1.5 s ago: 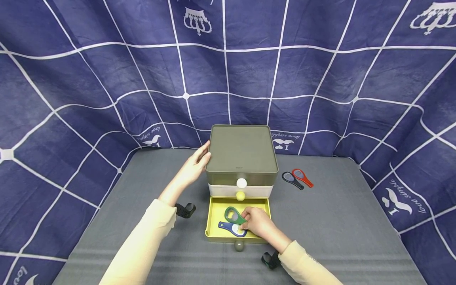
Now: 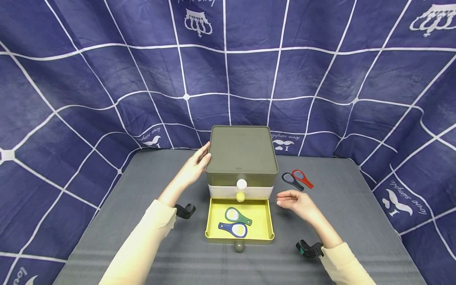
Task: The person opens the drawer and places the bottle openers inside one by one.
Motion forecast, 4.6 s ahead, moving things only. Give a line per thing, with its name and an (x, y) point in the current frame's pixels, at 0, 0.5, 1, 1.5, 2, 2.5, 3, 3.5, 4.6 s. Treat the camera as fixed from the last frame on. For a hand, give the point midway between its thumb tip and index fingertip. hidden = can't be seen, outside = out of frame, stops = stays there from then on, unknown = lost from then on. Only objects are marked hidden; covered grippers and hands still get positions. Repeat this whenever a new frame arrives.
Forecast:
black bottle opener: (292, 181) (292, 181) (291, 180) (291, 180) (291, 180) (291, 180) (289, 185) (287, 198) (245, 216)
right hand: (276, 202) (294, 187) (299, 183) (300, 187) (298, 188) (297, 190) (296, 195) (295, 208) (251, 224)

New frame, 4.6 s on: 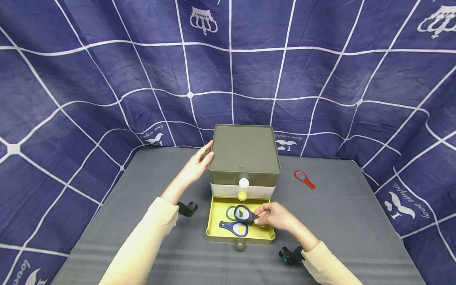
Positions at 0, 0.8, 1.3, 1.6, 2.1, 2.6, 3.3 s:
black bottle opener: (247, 215) (234, 218) stops
right hand: (253, 224) (239, 226) (243, 222) (256, 212) (293, 190) (307, 180) (310, 183)

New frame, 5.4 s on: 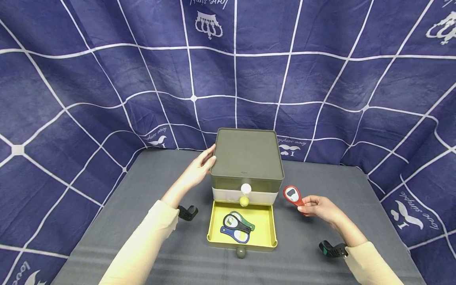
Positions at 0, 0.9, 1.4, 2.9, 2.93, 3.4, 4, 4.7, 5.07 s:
red bottle opener: hidden (255, 221) (245, 217) (245, 218) (245, 218) (245, 218) (245, 218) (246, 212) (249, 208)
yellow drawer with dark green knob: (242, 227) (242, 227) (242, 227) (242, 227) (242, 227) (242, 227) (242, 227) (245, 221) (244, 214)

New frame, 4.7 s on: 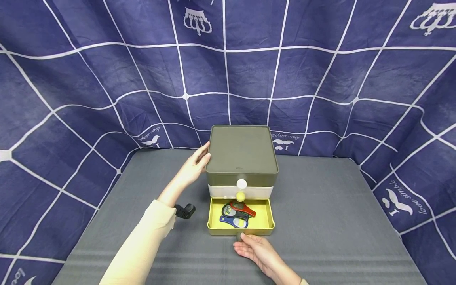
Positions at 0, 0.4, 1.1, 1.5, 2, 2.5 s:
yellow drawer with dark green knob: (241, 216) (240, 210) (240, 203) stops
right hand: (236, 240) (235, 226) (235, 212) (235, 211) (242, 216) (270, 202)

